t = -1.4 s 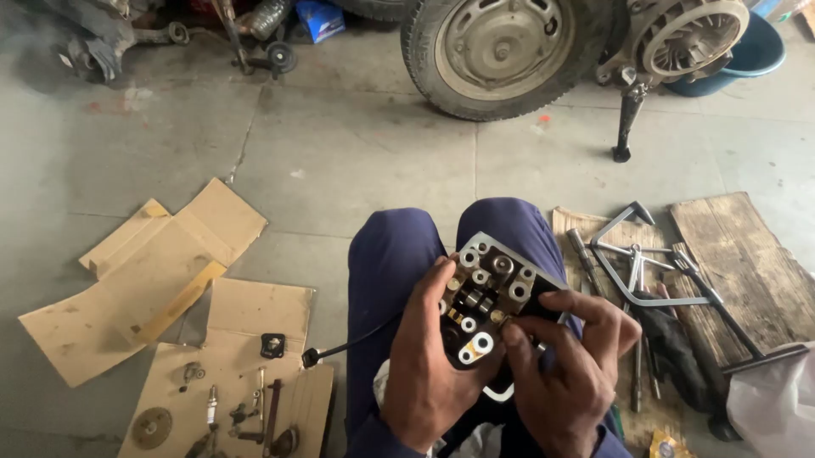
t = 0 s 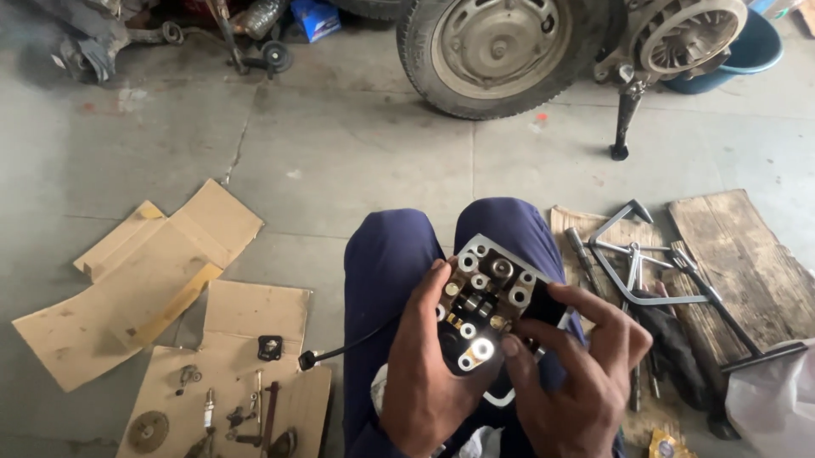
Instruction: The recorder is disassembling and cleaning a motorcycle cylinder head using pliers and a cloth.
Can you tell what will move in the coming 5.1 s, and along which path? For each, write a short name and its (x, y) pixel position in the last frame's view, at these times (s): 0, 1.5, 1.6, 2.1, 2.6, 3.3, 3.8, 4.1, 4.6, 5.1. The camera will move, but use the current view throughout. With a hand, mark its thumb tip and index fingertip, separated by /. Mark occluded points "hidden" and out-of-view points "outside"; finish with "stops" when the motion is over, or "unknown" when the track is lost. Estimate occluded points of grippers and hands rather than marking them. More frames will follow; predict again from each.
motorcycle cylinder head: (494, 313) (496, 315) (493, 316) (458, 294) (444, 291) (456, 303) (470, 303) stops
left hand: (510, 342)/(440, 264) (508, 347)/(442, 265) (500, 346)/(440, 266) (452, 316)/(409, 223) (434, 286)/(400, 222) (468, 323)/(405, 240) (481, 336)/(424, 245) (478, 333)/(426, 245) (465, 305)/(430, 253) (474, 310)/(434, 246)
right hand: (509, 344)/(522, 327) (508, 341)/(522, 331) (507, 334)/(520, 326) (504, 325)/(518, 296) (491, 292)/(493, 264) (488, 327)/(496, 297) (495, 337)/(501, 312) (494, 335)/(502, 313) (487, 339)/(500, 319) (482, 346)/(498, 318)

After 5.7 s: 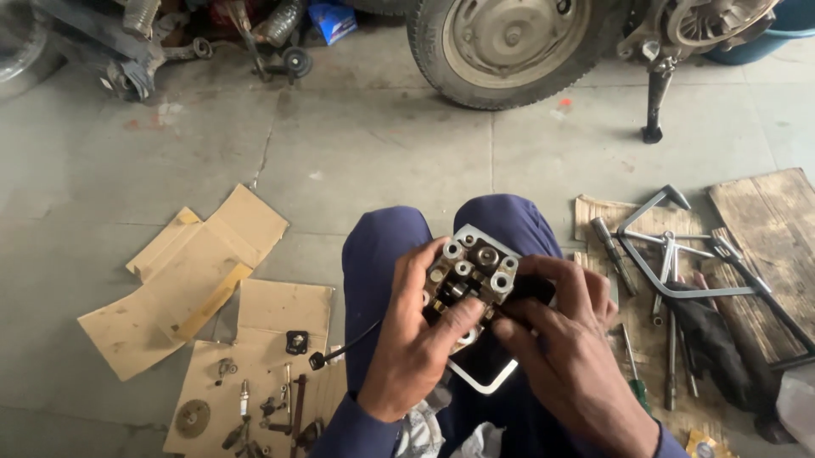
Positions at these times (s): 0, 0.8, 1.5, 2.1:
left hand: (475, 298)/(448, 239) (444, 278)/(451, 241) (409, 273)/(449, 243) (494, 342)/(411, 245)
right hand: (499, 333)/(505, 316) (491, 340)/(505, 320) (496, 334)/(507, 322) (665, 330)/(681, 307)

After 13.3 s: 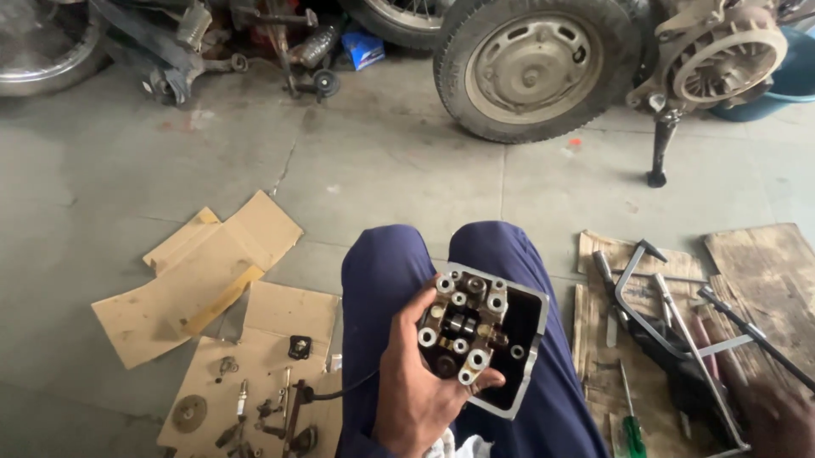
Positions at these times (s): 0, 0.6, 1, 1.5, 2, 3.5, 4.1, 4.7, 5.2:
motorcycle cylinder head: (481, 336) (483, 333) (486, 336) (485, 337) (485, 337) (516, 335) (521, 335) (588, 384) (573, 370)
left hand: (504, 376)/(430, 288) (510, 371)/(440, 287) (511, 371)/(439, 290) (512, 376)/(439, 292) (511, 375)/(440, 295) (531, 382)/(467, 276) (536, 378)/(471, 275) outside/(584, 336) (595, 441)/(569, 322)
right hand: (741, 380)/(738, 382) (510, 345)/(513, 336) (516, 337)/(515, 327) (529, 367)/(529, 336) (517, 352)/(518, 340) (542, 357)/(538, 324) (548, 378)/(556, 342) (612, 417)/(595, 379) (590, 397)/(582, 362)

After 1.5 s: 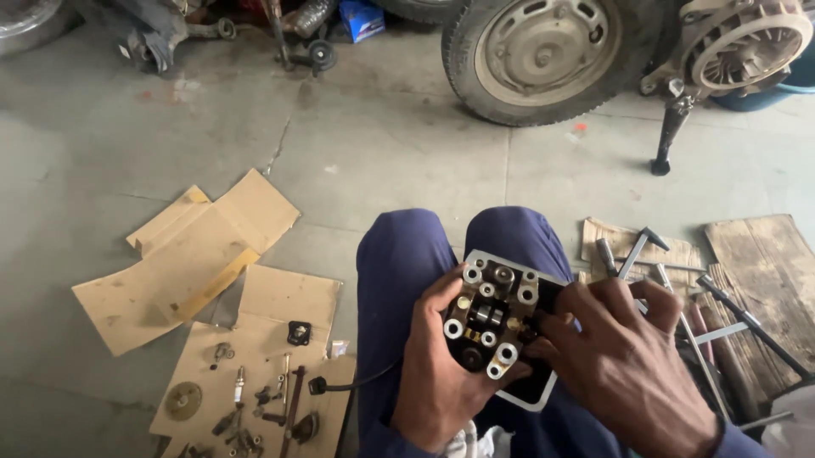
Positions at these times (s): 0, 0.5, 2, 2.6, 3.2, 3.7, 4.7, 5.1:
motorcycle cylinder head: (502, 327) (503, 327) (536, 326) (541, 326) (606, 377) (590, 362) (577, 356) (575, 351)
left hand: (532, 368)/(458, 279) (530, 367)/(458, 282) (555, 376)/(488, 263) (560, 372)/(491, 262) outside/(616, 331) (621, 439)/(598, 315) (606, 423)/(573, 300) (601, 418)/(570, 295)
right hand: (545, 359)/(546, 326) (534, 343)/(536, 331) (560, 349)/(555, 315) (566, 370)/(575, 334) (621, 408)/(606, 370) (601, 389)/(593, 352) (611, 377)/(600, 371) (612, 379)/(597, 374)

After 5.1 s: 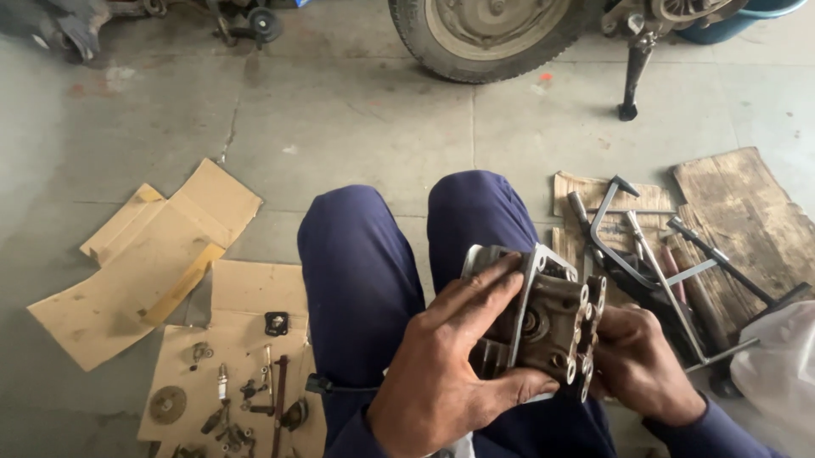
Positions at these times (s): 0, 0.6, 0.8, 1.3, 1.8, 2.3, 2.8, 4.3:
motorcycle cylinder head: (535, 321) (533, 320) (528, 319) (516, 314) (501, 312) (471, 302) (439, 270) (452, 282)
left hand: (555, 393)/(519, 267) (544, 394)/(520, 315) (548, 392)/(503, 316) (529, 349)/(476, 302) (490, 330)/(449, 272) (420, 286)/(413, 248) (370, 232)/(391, 254) (411, 215)/(403, 222)
right hand: (578, 340)/(563, 337) (569, 335)/(557, 328) (565, 340)/(553, 334) (556, 338)/(559, 340) (533, 336)/(522, 310) (632, 351)/(620, 342) (609, 360)/(600, 356) outside/(720, 311)

